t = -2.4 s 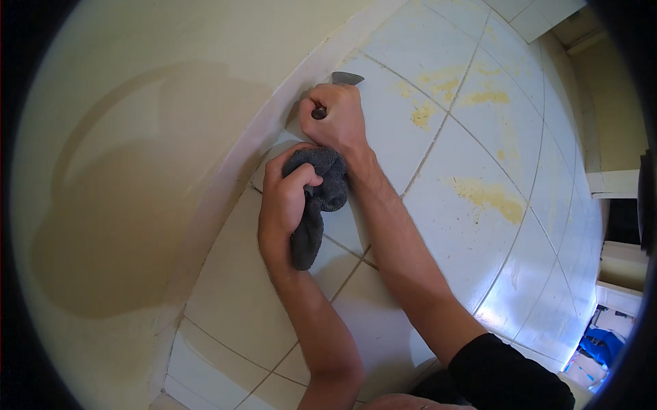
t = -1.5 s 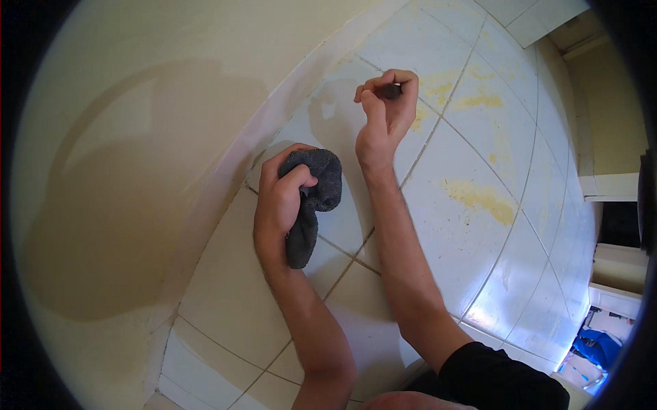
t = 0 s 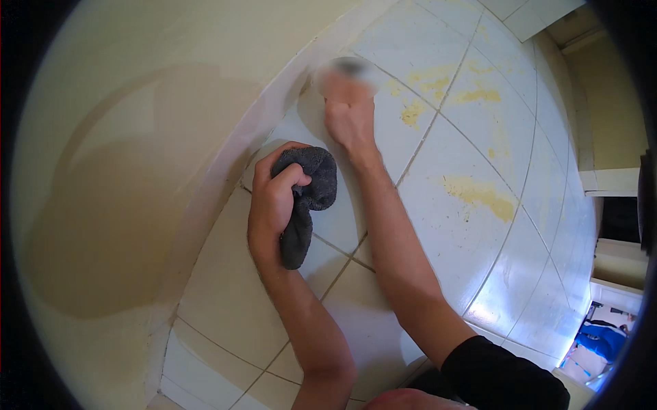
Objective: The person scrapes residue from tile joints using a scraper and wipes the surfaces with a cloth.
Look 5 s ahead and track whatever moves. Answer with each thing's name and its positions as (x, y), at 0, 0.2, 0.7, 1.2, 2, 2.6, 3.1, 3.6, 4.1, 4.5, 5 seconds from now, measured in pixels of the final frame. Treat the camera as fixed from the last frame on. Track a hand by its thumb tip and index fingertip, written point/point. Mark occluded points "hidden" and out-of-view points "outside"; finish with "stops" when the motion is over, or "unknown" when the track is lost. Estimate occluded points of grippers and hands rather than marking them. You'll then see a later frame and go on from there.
dark gray cloth: (308, 193) (307, 194) (305, 196) (308, 193) (307, 192) (309, 192) (303, 216) (348, 307) (351, 296) (346, 295) (340, 298)
metal scraper: (350, 72) (351, 74) (354, 66) (354, 67) (344, 69) (341, 69) (343, 68) (337, 72) (357, 82) (479, 310) (478, 308)
right hand: (325, 73)/(327, 102) (338, 70)/(342, 104) (339, 68)/(341, 97) (338, 70)/(341, 94) (305, 84)/(315, 101) (301, 89)/(311, 102) (305, 87)/(313, 103) (298, 91)/(306, 106) (322, 122)/(320, 114) (458, 337)/(457, 332) (452, 330)/(457, 323)

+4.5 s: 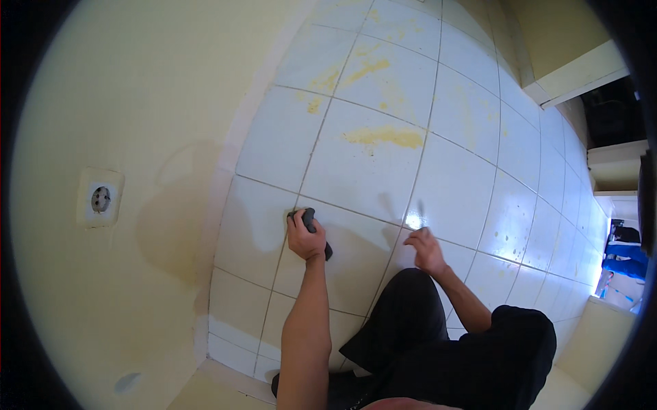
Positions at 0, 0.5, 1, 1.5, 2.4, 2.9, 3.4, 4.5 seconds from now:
dark gray cloth: (310, 223) (307, 226) (306, 228) (303, 223) (316, 217) (284, 201) (242, 234) (260, 207)
metal scraper: (422, 221) (433, 225) (435, 226) (422, 221) (424, 216) (434, 215) (436, 213) (428, 223)
left hand: (312, 219)/(304, 210) (308, 223)/(300, 213) (307, 225)/(300, 215) (303, 219)/(296, 211) (320, 222)/(321, 206) (281, 209)/(284, 195) (247, 231)/(230, 227) (269, 205)/(249, 189)
right hand: (413, 248)/(405, 241) (418, 249)/(416, 240) (420, 251)/(418, 243) (415, 247)/(413, 242) (415, 242)/(417, 237) (421, 244)/(421, 238) (423, 237)/(425, 231) (416, 248)/(416, 240)

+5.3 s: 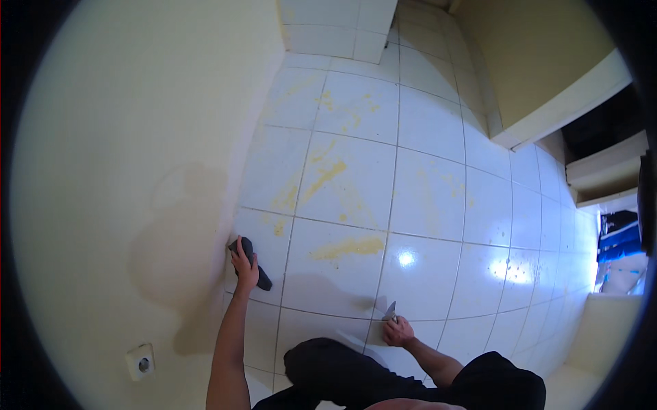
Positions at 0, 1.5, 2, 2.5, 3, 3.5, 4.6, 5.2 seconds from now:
dark gray cloth: (249, 257) (257, 254) (247, 317) (251, 362) (262, 312) (267, 305) (252, 275) (236, 265)
metal scraper: (391, 315) (401, 304) (392, 306) (388, 310) (411, 282) (434, 247) (386, 114) (408, 104)
left hand: (254, 255)/(239, 236) (263, 256)/(251, 236) (252, 320)/(249, 306) (255, 364)/(247, 352) (256, 313)/(250, 298) (276, 307)/(263, 288) (256, 275)/(249, 258) (239, 268)/(242, 250)
right hand: (384, 335)/(387, 328) (389, 325)/(389, 317) (384, 326)/(384, 319) (380, 332)/(383, 327) (387, 325)/(389, 320) (427, 274)/(419, 266) (391, 129)/(393, 115) (409, 109)/(413, 110)

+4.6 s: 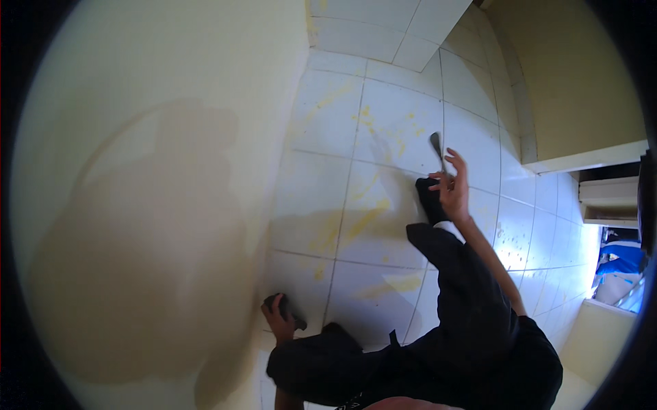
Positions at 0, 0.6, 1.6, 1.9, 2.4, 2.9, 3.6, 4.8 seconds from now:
dark gray cloth: (286, 311) (276, 314) (300, 306) (302, 302) (324, 250) (327, 241) (338, 317) (500, 321)
metal scraper: (439, 154) (447, 123) (430, 151) (428, 154) (424, 150) (431, 141) hidden hidden
left hand: (290, 309)/(282, 295) (279, 316)/(280, 297) (301, 291)/(296, 294) (298, 283)/(292, 285) (319, 234)/(321, 232) (319, 240)/(314, 230) (330, 324)/(314, 306) (501, 317)/(501, 285)
right hand: (443, 173)/(448, 158) (448, 129)/(452, 130) (436, 154)/(436, 152) (429, 158)/(437, 160) (420, 151)/(419, 151) (444, 149)/(450, 153) (457, 144)/(464, 147) (446, 146)/(453, 150)

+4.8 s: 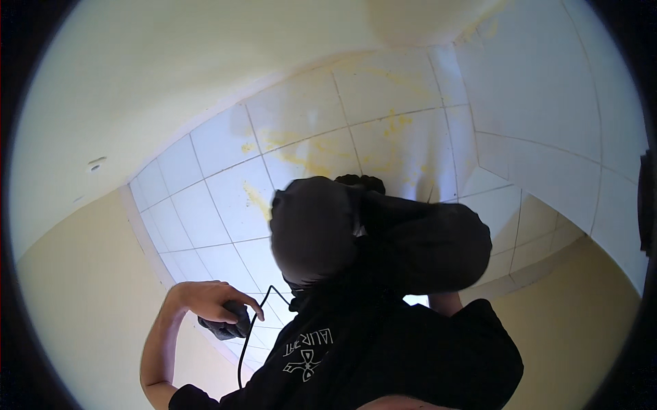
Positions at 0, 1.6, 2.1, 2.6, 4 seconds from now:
dark gray cloth: (228, 322) hidden (202, 247) (291, 182) hidden
metal scraper: hidden (433, 200) (447, 213) (455, 200) (490, 251)
left hand: (231, 322)/(264, 316) (212, 311)/(227, 318) (210, 243)/(225, 255) (273, 174)/(328, 160) unknown
right hand: (424, 220)/(424, 229) (423, 207)/(417, 216) (441, 217)/(435, 219) (456, 210)/(456, 212) (489, 275)/(492, 266)

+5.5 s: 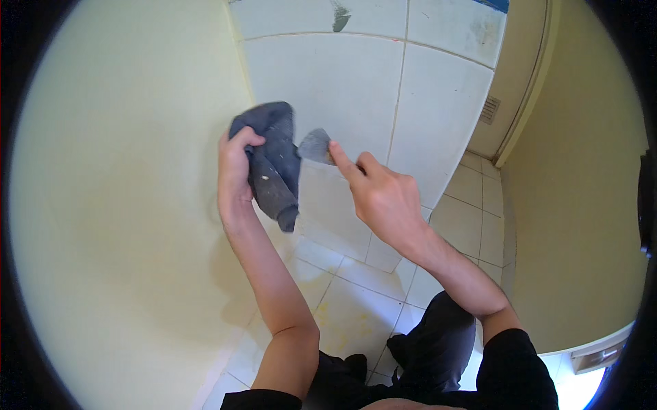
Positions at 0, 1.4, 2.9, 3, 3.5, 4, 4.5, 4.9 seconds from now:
dark gray cloth: (272, 162) (256, 134) (252, 145) (252, 149) (241, 135) (198, 153) (198, 153) (204, 145)
metal scraper: (326, 153) (342, 51) (350, 57) (355, 67) (404, 82) (424, 74) (412, 76) (441, 94)
left hand: (256, 136)/(265, 118) (234, 117)/(227, 86) (231, 130)/(222, 95) (232, 132)/(222, 96) (235, 113)/(198, 99) (170, 149)/(174, 126) (168, 143)/(180, 115) (171, 136)/(180, 108)
right hand: (362, 186)/(340, 147) (341, 56)/(340, 82) (353, 66)/(353, 94) (363, 75)/(363, 108) (416, 102)/(414, 114) (431, 86)/(428, 101) (417, 90)/(411, 54) (420, 82)/(413, 53)

